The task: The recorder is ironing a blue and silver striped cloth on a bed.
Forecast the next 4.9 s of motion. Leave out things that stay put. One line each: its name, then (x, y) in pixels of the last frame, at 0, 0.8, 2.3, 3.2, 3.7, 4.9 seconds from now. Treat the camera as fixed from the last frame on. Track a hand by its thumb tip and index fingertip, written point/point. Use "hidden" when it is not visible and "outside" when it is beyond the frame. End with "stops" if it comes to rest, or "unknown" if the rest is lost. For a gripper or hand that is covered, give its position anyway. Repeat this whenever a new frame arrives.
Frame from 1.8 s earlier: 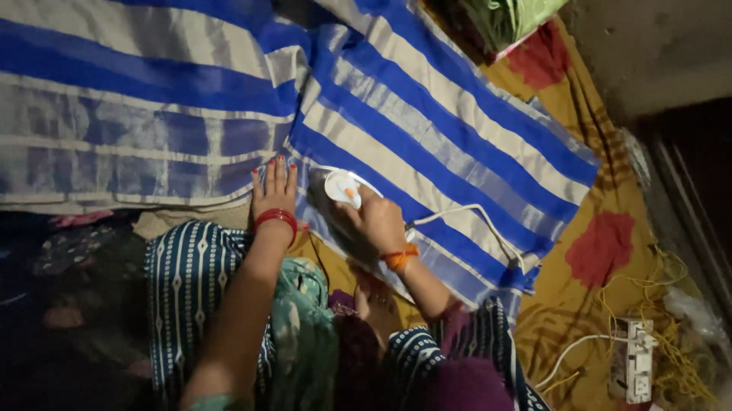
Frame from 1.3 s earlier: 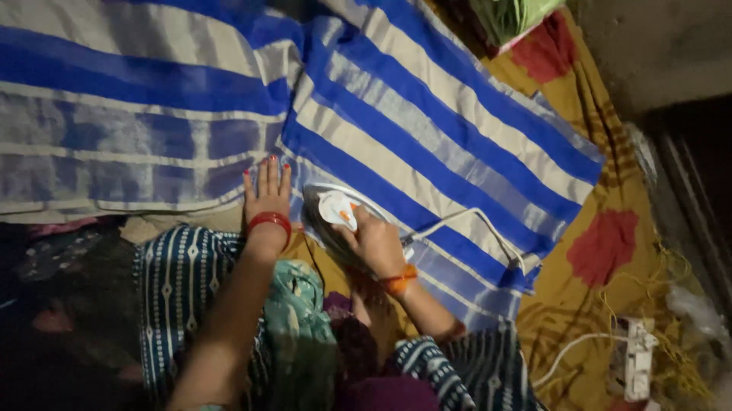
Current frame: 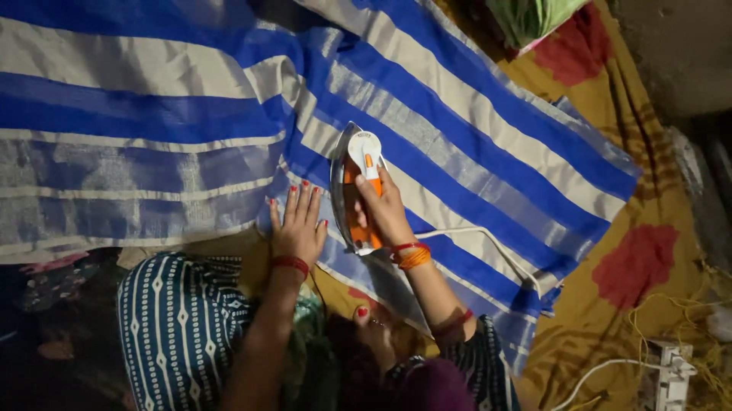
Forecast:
orange and white electric iron: (360, 188) (378, 171) (442, 133) (485, 117) (439, 156) (424, 85)
left hand: (324, 222)/(316, 188) (330, 208)/(325, 177) (350, 201)/(344, 166) (348, 204)/(342, 170) (348, 208)/(343, 174) (353, 212)/(347, 178)
right hand: (359, 178)/(361, 169) (377, 158)/(386, 149) (452, 110)/(454, 115) (505, 86)/(498, 100) (447, 134)/(451, 139) (419, 71)/(440, 71)

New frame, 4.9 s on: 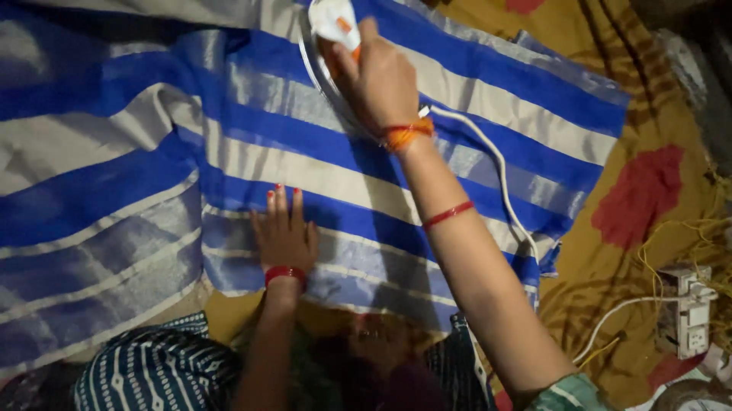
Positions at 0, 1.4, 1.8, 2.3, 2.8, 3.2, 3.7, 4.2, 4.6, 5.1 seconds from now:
orange and white electric iron: (347, 66) (484, 188) (501, 172) (524, 176) (531, 193) (551, 174) (539, 211) (565, 183) (537, 254) (536, 225)
right hand: (335, 50)/(362, 44) (495, 182)/(511, 186) (512, 157)/(528, 161) (537, 160)/(554, 167) (551, 176)/(565, 186) (570, 155)/(589, 158) (550, 203)/(549, 208) (582, 170)/(575, 179) (545, 248)/(545, 248) (546, 225)/(565, 220)

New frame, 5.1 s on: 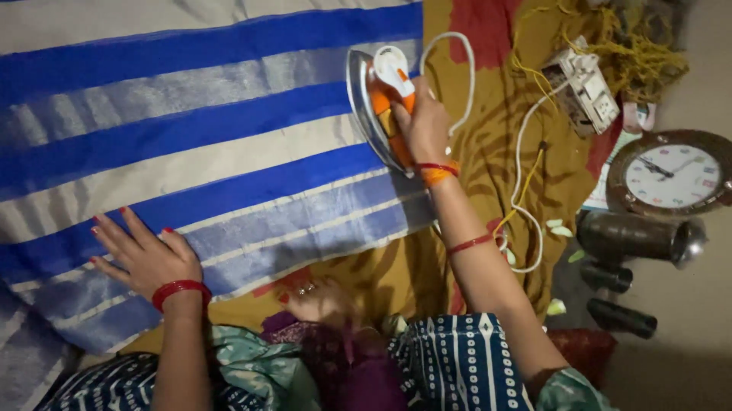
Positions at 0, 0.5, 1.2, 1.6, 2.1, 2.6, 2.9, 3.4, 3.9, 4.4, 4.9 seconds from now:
orange and white electric iron: (388, 108) (380, 196) (362, 175) (360, 221) (344, 204) (341, 218) (328, 208) (310, 207) (312, 233) (267, 239) (226, 246)
left hand: (166, 232)/(122, 210) (175, 242)/(132, 218) (204, 255)/(137, 221) (202, 282)/(126, 225) (194, 282)/(123, 220) (189, 278)/(116, 211) (194, 274)/(120, 212) (195, 274)/(137, 222) (194, 296)/(119, 230) (192, 271)/(127, 225) (194, 276)/(127, 228)
right hand: (397, 103)/(410, 88) (389, 194)/(395, 178) (374, 171)/(376, 156) (369, 227)/(370, 213) (361, 200)/(359, 180) (359, 222)/(361, 204) (339, 207)/(345, 191) (313, 204)/(317, 188) (306, 256)/(302, 217) (245, 250)/(263, 218) (196, 263)/(210, 224)

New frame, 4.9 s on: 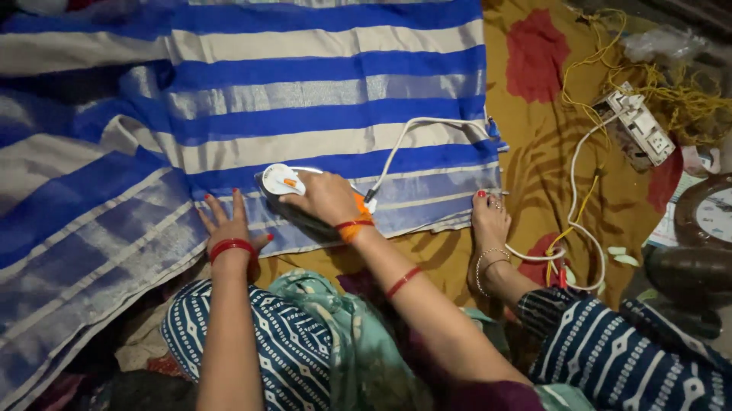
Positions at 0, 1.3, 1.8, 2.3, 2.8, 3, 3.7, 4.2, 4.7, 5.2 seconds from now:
orange and white electric iron: (303, 196) (311, 196) (309, 181) (304, 177) (301, 172) (310, 166) (313, 173) (307, 177) (343, 161) (414, 135)
white iron power cord: (440, 121) (440, 121) (440, 121) (440, 121) (451, 121) (464, 138) (482, 157) (492, 162) (439, 211) (512, 171)
left hand: (270, 237)/(232, 188) (286, 224)/(262, 181) (282, 223)/(265, 183) (285, 217)/(272, 191) (309, 169)/(274, 147) (317, 169)/(290, 148) (321, 186)/(298, 159) (315, 179)/(297, 165) (344, 171)/(331, 153) (423, 137)/(412, 121)
right hand: (281, 201)/(294, 179) (301, 201)/(316, 184) (298, 180)/(317, 166) (304, 165)/(317, 159) (436, 147)/(437, 123) (461, 145)/(469, 130) (500, 181)/(506, 179) (516, 163)/(506, 164) (419, 215)/(432, 205) (550, 139)/(526, 141)

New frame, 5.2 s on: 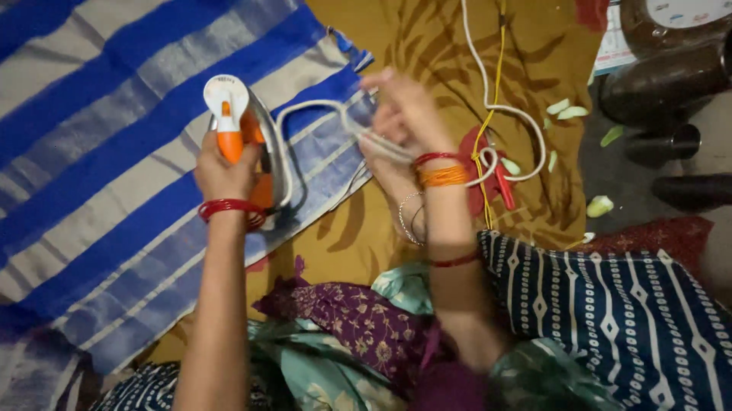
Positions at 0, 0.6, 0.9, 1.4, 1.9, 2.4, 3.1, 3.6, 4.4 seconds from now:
orange and white electric iron: (244, 148) (271, 155) (258, 105) (294, 102) (276, 67) (293, 65) (294, 91) (286, 88) (255, 97)
white iron power cord: (366, 135) (381, 45) stops
left hand: (254, 146)/(232, 132) (210, 204)/(187, 189) (224, 228)/(193, 207) (222, 231)/(189, 209) (224, 235)/(191, 213) (223, 238)/(194, 215) (220, 240)/(190, 218) (218, 240)/(186, 218) (176, 258)/(132, 251)
right hand: (386, 76)/(364, 88) (250, 148)/(268, 118) (248, 93)/(267, 71) (280, 86)/(295, 61) (265, 51)/(280, 25) (281, 45)/(303, 23) (288, 82)/(292, 54) (292, 79)/(292, 60) (238, 83)/(266, 69)

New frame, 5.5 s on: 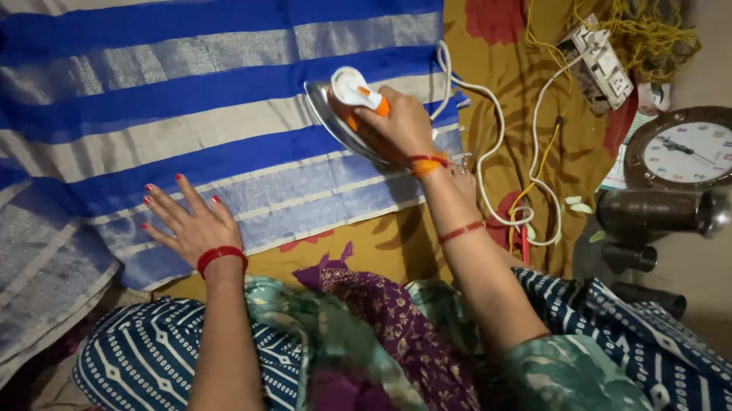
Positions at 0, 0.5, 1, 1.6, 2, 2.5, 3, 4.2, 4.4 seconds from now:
orange and white electric iron: (355, 118) (363, 149) (355, 178) (324, 194) (296, 154) (296, 202) (273, 173) (251, 189) (238, 172)
left hand: (214, 199)/(176, 174) (209, 213)/(149, 176) (221, 238)/(156, 177) (222, 238)/(157, 174) (225, 233)/(161, 171) (225, 234)/(161, 171) (226, 229)/(165, 167) stops
right hand: (357, 112)/(374, 104) (361, 142)/(377, 132) (352, 183)/(361, 157) (314, 204)/(327, 178) (278, 156)/(299, 134) (285, 217)/(294, 188) (255, 183)/(267, 152) (227, 203)/(240, 171) (211, 184)/(223, 154)

